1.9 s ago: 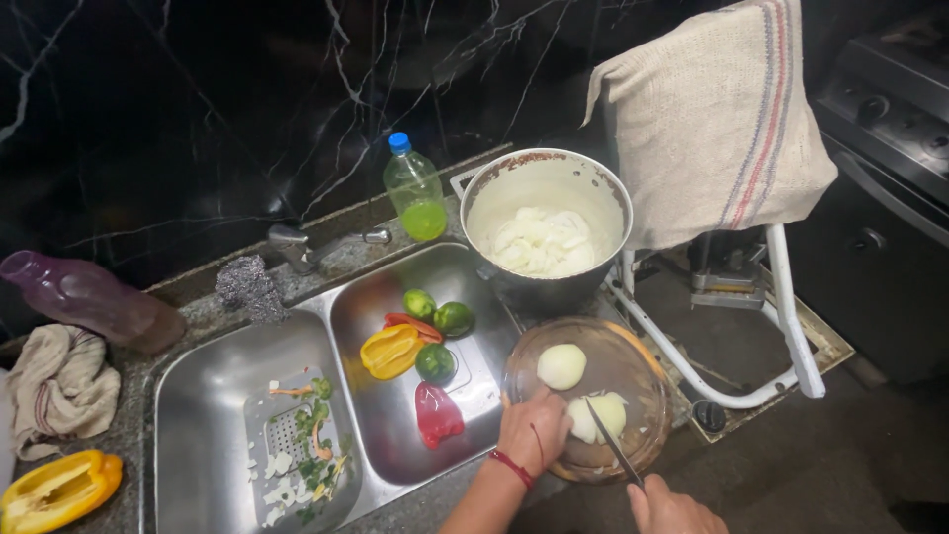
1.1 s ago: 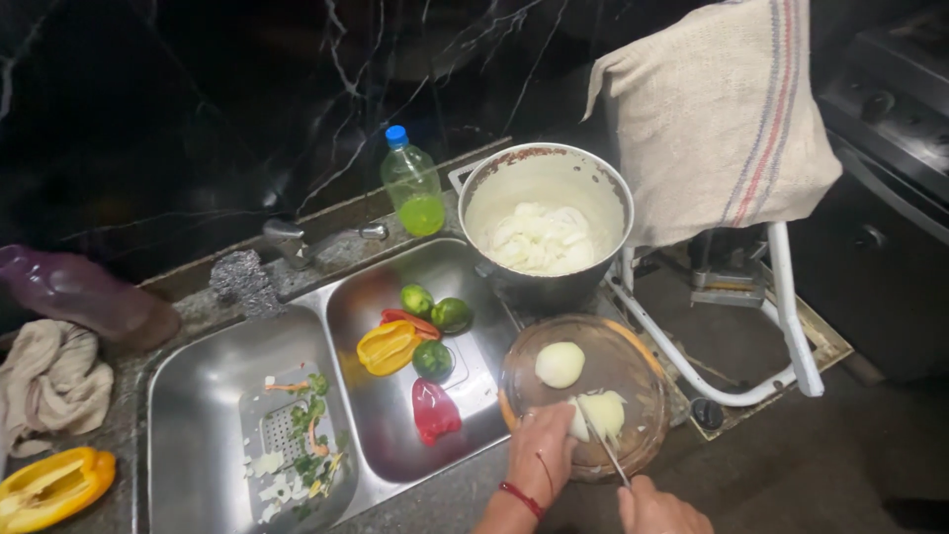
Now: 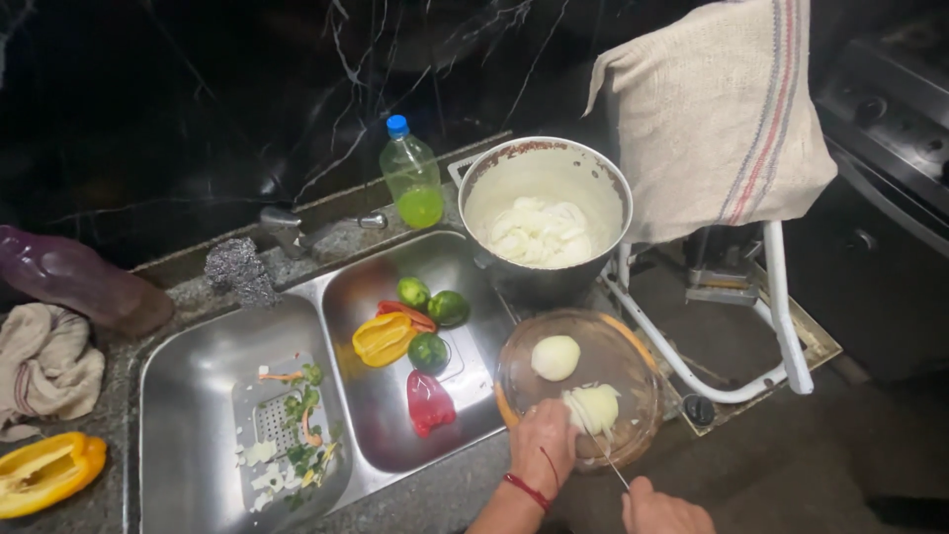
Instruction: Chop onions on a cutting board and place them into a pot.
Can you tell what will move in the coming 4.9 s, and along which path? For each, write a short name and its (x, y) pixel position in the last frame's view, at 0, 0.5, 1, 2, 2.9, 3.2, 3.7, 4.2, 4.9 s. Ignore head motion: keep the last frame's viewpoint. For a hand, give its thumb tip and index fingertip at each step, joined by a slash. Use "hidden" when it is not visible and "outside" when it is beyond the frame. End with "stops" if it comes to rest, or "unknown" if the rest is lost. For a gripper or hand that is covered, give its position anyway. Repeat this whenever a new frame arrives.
kitchen knife: (608, 457) (597, 456) (598, 471) (603, 426) (599, 453) (583, 437) (588, 453) (597, 457) (586, 459)
peeled onion half: (590, 408) (589, 418) (590, 418) (611, 395) stops
peeled onion half: (555, 357) (555, 357) (555, 357) (570, 408) stops
left hand: (572, 430)/(567, 419) (567, 431)/(563, 428) (561, 432)/(561, 429) (557, 421)/(564, 402) (560, 422)/(560, 415) (559, 424)/(560, 412) (558, 418)/(559, 407) (557, 413)/(555, 409) (549, 413)/(550, 402)
right hand: (625, 502)/(645, 504) (611, 492)/(628, 491) (620, 512)/(639, 510) (619, 473)/(633, 478) (614, 495)/(632, 495) (595, 476)/(608, 479) (600, 496)/(620, 502) (607, 496)/(616, 491) (602, 497)/(617, 505)

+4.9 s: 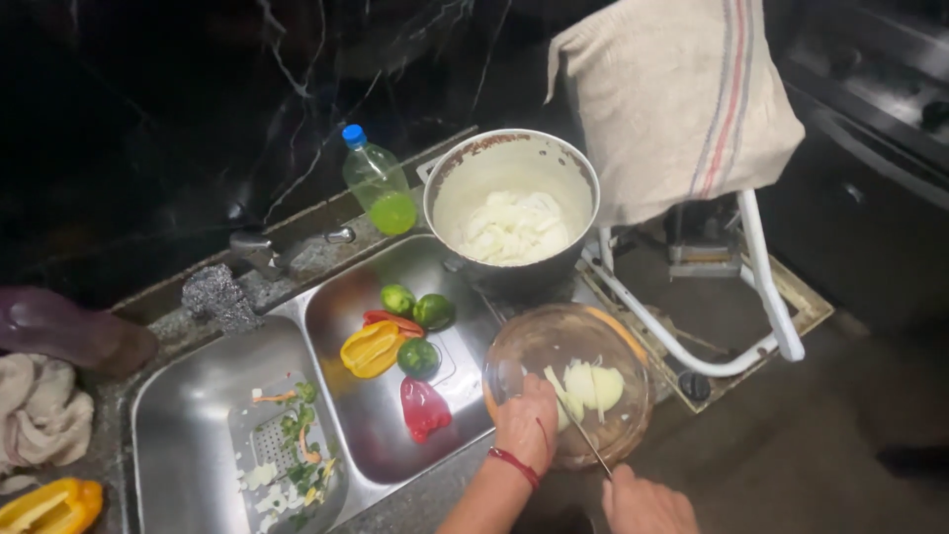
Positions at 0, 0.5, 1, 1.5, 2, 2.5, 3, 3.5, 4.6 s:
kitchen knife: (587, 442) (583, 436) (564, 427) (557, 423) (550, 420) (548, 413) (546, 416) (541, 413) (645, 389)
left hand: (543, 402)/(543, 391) (541, 398)/(538, 391) (536, 401)/(535, 393) (530, 405)/(530, 395) (527, 405)/(525, 395) (530, 410)/(523, 397) (528, 411)/(524, 401) (529, 410)/(527, 404) (503, 381)/(495, 348)
right hand: (607, 477)/(623, 483) (601, 478)/(611, 475) (586, 460)/(594, 470) (574, 455)/(582, 459) (569, 453)/(577, 459) (565, 449)/(572, 451) (563, 451)/(572, 448) (562, 450)/(573, 448) (648, 417)/(649, 416)

